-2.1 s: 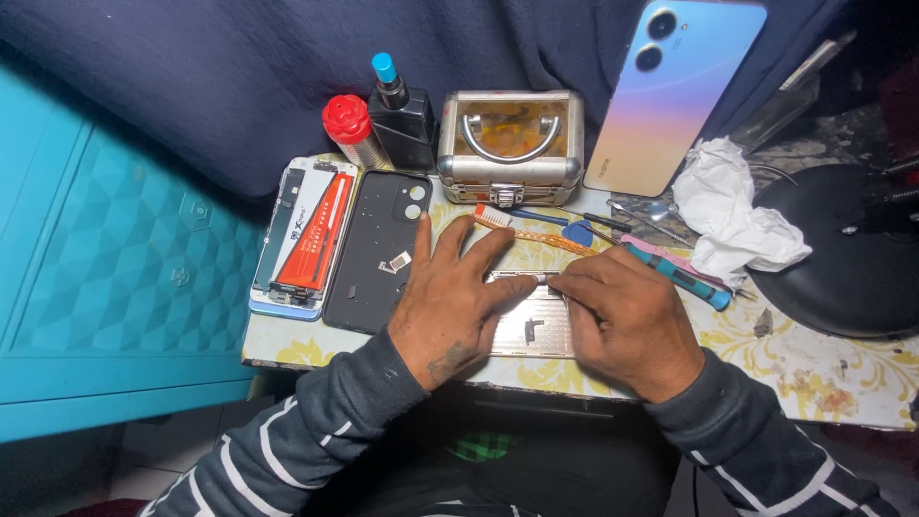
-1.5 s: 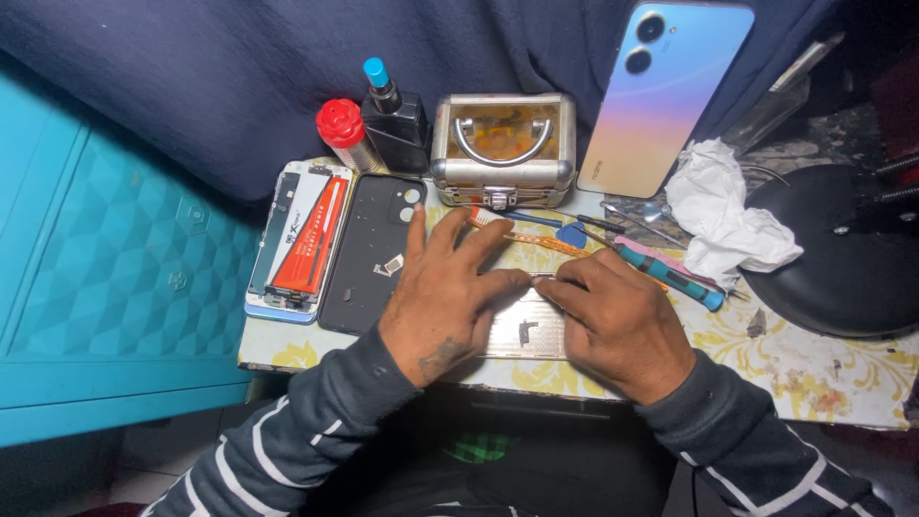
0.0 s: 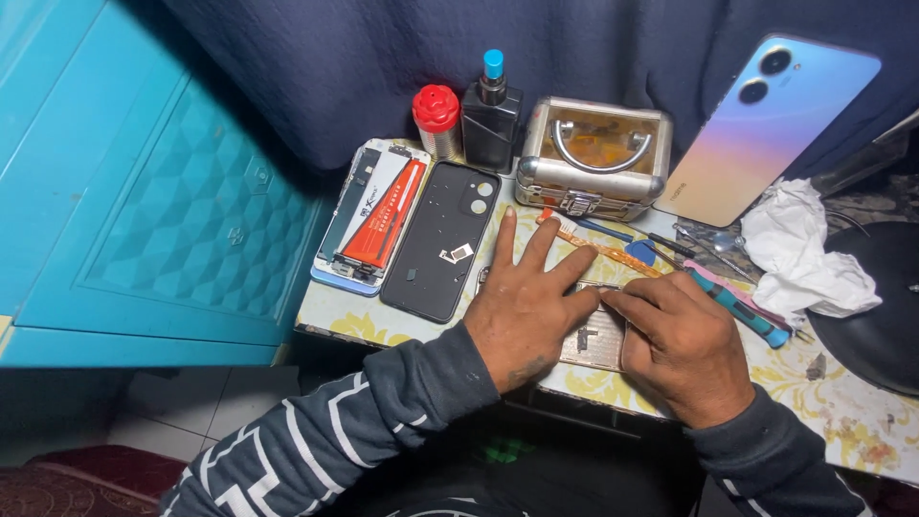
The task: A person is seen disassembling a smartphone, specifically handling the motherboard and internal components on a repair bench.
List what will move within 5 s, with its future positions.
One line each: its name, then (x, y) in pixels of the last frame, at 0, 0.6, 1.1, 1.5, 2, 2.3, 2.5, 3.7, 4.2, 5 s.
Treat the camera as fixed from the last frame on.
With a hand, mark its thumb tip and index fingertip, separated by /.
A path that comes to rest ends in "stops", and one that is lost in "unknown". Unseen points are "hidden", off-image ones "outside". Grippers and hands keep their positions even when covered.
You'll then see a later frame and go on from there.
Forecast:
left hand: (563, 309)/(588, 298) (564, 308)/(589, 292) (568, 303)/(593, 293) (533, 298)/(559, 288) (566, 308)/(600, 294) (562, 306)/(600, 296) (568, 305)/(600, 296) (444, 267)/(452, 243) (438, 253)/(458, 232) (438, 265)/(446, 248)
right hand: (647, 318)/(609, 294) (646, 322)/(606, 293) (650, 316)/(609, 298) (648, 320)/(609, 292) (655, 303)/(623, 295) (663, 304)/(626, 291) (666, 308)/(623, 292) (677, 308)/(635, 288) (672, 298)/(639, 289) (662, 294)/(642, 287)

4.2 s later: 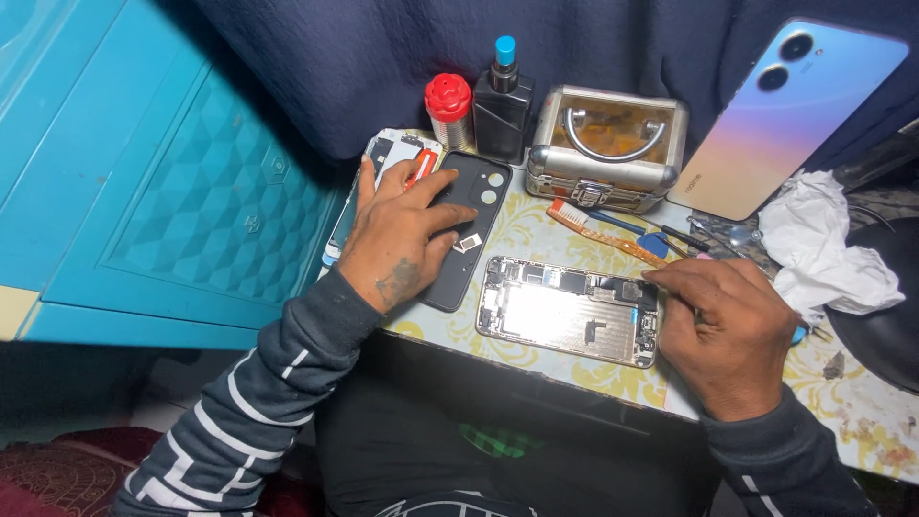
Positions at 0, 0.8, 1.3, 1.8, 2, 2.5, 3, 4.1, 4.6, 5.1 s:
left hand: (451, 237)/(471, 217) (450, 250)/(458, 233) (449, 241)/(450, 243) (455, 249)/(451, 245) (485, 281)/(492, 264) (526, 306)/(534, 272) (490, 280)/(496, 268) (426, 262)/(459, 249) (430, 256)/(442, 250) (458, 273)/(469, 257)
right hand: (687, 285)/(653, 275) (677, 281)/(656, 274) (678, 279)/(654, 274) (675, 280)/(654, 272) (677, 282)/(649, 278) (672, 302)/(630, 278) (661, 309)/(621, 289) (670, 298)/(637, 285) (662, 292)/(639, 283) (658, 290)/(645, 282)

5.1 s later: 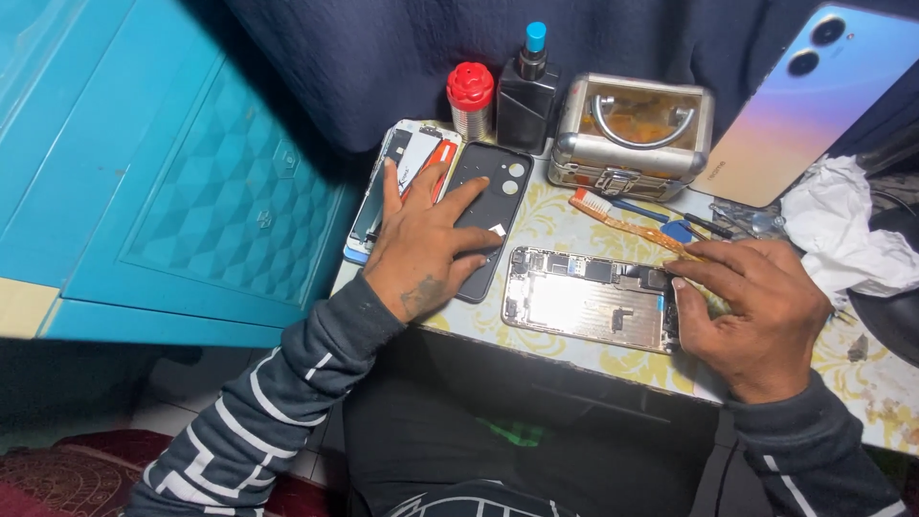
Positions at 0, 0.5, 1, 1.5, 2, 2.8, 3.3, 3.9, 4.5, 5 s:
left hand: (484, 263)/(496, 246) (494, 259)/(494, 254) (480, 245)/(481, 245) (464, 244)/(465, 250) (479, 263)/(474, 231) (470, 266)/(472, 230) (467, 262)/(477, 226) (465, 259)/(472, 218) (436, 255)/(439, 241) (445, 264)/(445, 241)

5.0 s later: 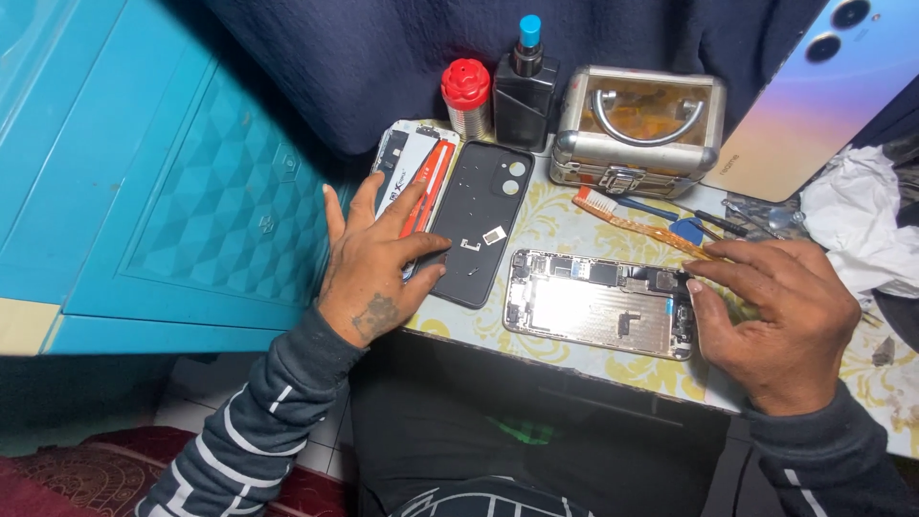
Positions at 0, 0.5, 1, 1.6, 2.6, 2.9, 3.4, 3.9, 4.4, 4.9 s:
small L-shaped metal bracket: (625, 322) (625, 322) (625, 322) (625, 322) (625, 322) (625, 322) (643, 316) (663, 311) (686, 304) (711, 306)
left hand: (444, 268)/(444, 245) (452, 260)/(449, 244) (462, 255)/(466, 234) (465, 243)/(462, 242) (480, 238)/(482, 232) (601, 318)/(597, 289) (621, 333)/(628, 314) (640, 331)/(628, 322) (676, 306)/(676, 296) (704, 310)/(694, 302)
right hand: (702, 270)/(697, 266) (706, 273)/(699, 266) (707, 272)/(702, 268) (728, 273)/(725, 260) (729, 276)/(725, 264) (726, 273)/(725, 260) (736, 277)/(732, 266) (738, 282)/(737, 267) (727, 283)/(724, 278) (728, 292)/(721, 302)

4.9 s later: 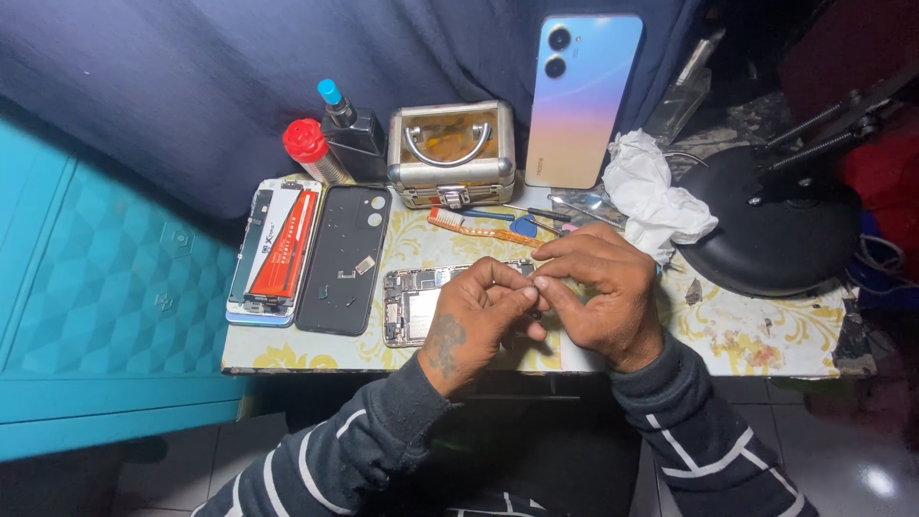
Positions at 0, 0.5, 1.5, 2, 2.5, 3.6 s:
small L-shaped metal bracket: (536, 286) (536, 285) (524, 303) (519, 303) (520, 305) (522, 311)
left hand: (536, 291)/(531, 286) (472, 326)/(466, 309) (434, 347)/(453, 344) (471, 338)/(471, 332) (501, 325)/(506, 305) (501, 307)/(504, 305)
right hand: (537, 271)/(535, 281) (541, 268)/(540, 281) (533, 297)/(536, 307) (526, 297)/(537, 315) (531, 299)/(539, 315) (534, 307)/(533, 316)

